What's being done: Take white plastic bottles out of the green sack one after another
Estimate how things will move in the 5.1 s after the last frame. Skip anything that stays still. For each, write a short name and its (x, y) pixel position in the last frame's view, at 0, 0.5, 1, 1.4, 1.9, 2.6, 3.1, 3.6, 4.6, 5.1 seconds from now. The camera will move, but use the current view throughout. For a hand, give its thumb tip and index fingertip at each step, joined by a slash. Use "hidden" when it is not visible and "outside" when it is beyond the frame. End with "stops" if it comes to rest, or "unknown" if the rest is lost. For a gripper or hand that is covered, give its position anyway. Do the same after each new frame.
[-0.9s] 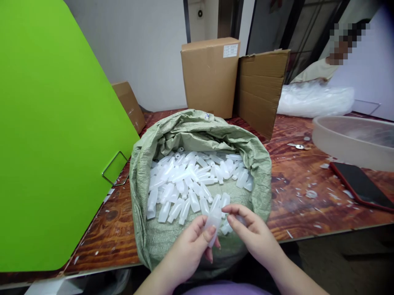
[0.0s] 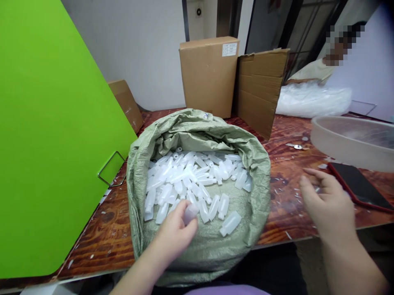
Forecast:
first bunch of white plastic bottles: (190, 213) (204, 201) (217, 189) (217, 237) (216, 243) (210, 211) (219, 226) (204, 241) (202, 231) (207, 224)
left hand: (194, 217)/(195, 210) (205, 177)/(201, 175) (216, 198)/(219, 190) (233, 254)/(221, 251) (229, 246)/(228, 259) (216, 217)/(215, 201) (231, 246)/(219, 226) (212, 251)/(212, 247) (212, 242)/(208, 236) (213, 236)/(208, 225)
right hand: (300, 179)/(300, 175) (263, 204)/(259, 201) (253, 206)/(244, 198) (235, 239)/(227, 240) (235, 239)/(236, 246) (283, 192)/(276, 187) (235, 234)/(227, 225) (231, 271)/(219, 272) (217, 235)/(220, 244) (220, 232)/(216, 227)

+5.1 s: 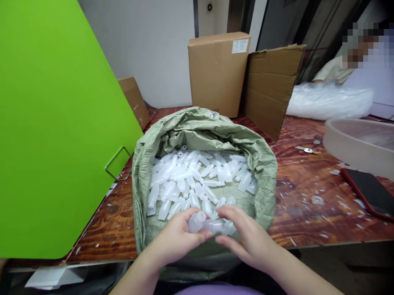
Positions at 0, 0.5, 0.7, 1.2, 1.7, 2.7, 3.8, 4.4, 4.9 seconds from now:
first bunch of white plastic bottles: (208, 224) (201, 230) (200, 230) (197, 226) (198, 235) (199, 261) (208, 262) (214, 281) outside
left hand: (214, 236)/(209, 225) (215, 242)/(210, 229) (211, 236)/(208, 224) (204, 232)/(201, 219) unknown
right hand: (220, 232)/(217, 226) (216, 223)/(218, 231) (211, 215)/(214, 231) (220, 155)/(221, 154) (219, 160)/(220, 157) (210, 234)/(204, 221) (212, 237)/(207, 233) (215, 246)/(215, 253) outside/(229, 289)

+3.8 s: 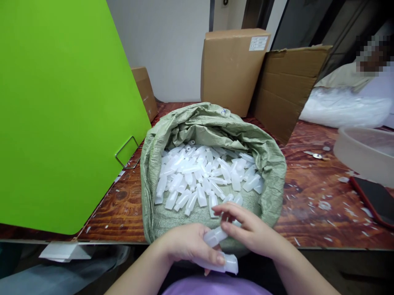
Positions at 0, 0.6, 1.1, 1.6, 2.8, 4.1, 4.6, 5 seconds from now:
first bunch of white plastic bottles: (217, 250) (222, 267) (236, 291) (223, 276) hidden hidden hidden hidden
second bunch of white plastic bottles: (233, 201) (233, 201) (233, 201) (233, 201) (231, 207) (230, 208) (207, 202) (195, 209)
left hand: (228, 265)/(221, 263) (230, 284)/(220, 279) outside outside unknown
right hand: (222, 227)/(216, 224) (224, 235)/(222, 243) (238, 286)/(237, 275) (231, 261)/(224, 252) (234, 210)/(223, 198) (223, 209)/(225, 198) (218, 187)/(213, 174) (219, 157)/(221, 157)

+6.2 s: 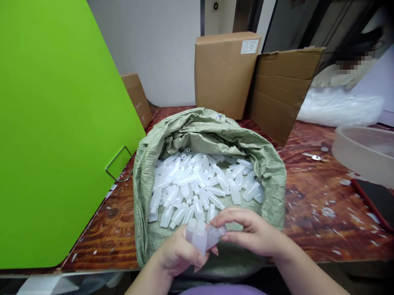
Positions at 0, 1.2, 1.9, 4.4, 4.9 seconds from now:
second bunch of white plastic bottles: (203, 235) (202, 231) (205, 223) (184, 228) (192, 232)
left hand: (203, 267)/(215, 243) (200, 250)/(207, 230) (202, 238)/(205, 213) (195, 243)/(191, 216) (198, 254)/(195, 225)
right hand: (223, 241)/(214, 230) (220, 226)/(216, 225) (233, 185)/(227, 183) (218, 167)/(218, 162) (205, 185)/(196, 179)

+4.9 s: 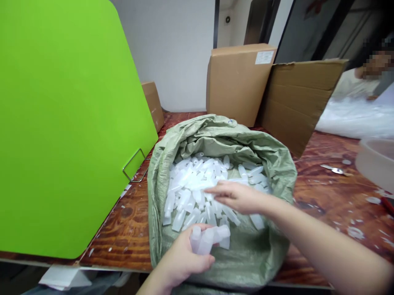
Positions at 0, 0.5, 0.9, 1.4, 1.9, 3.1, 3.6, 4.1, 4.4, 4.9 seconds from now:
second bunch of white plastic bottles: (207, 238) (204, 242) (216, 253) (214, 258) (213, 253) (224, 257) (220, 254) (217, 245) (213, 247) (224, 261)
left hand: (214, 262)/(210, 232) (217, 267)/(214, 238) (223, 292)/(227, 263) outside/(224, 273) (214, 281)/(221, 268) (225, 292)/(227, 268) (224, 288)/(224, 266) (223, 270)/(216, 234) (217, 275)/(209, 232) (234, 290)/(235, 255)
right hand: (219, 191)/(210, 185) (219, 245)/(206, 239) (235, 267)/(226, 259) (234, 278)/(226, 273) (229, 266)/(219, 243) (234, 272)/(223, 242) (234, 272)/(222, 252) (231, 170)/(230, 171) (227, 169)/(229, 167) (217, 258)/(204, 241)

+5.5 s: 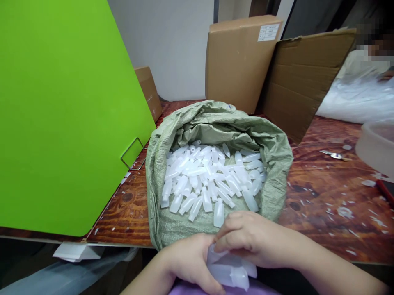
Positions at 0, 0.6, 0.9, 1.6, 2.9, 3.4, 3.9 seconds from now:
second bunch of white plastic bottles: (229, 267) (234, 276) (230, 260) (229, 256) outside hidden hidden
left hand: outside/(234, 268) outside/(233, 288) outside/(233, 263) (224, 283)/(233, 253) outside unknown
right hand: (228, 261)/(211, 261) (227, 272)/(227, 257) (231, 261)/(218, 242) (225, 244)/(222, 239) (264, 236)/(259, 234) (293, 251)/(287, 253) (246, 201)/(241, 200)

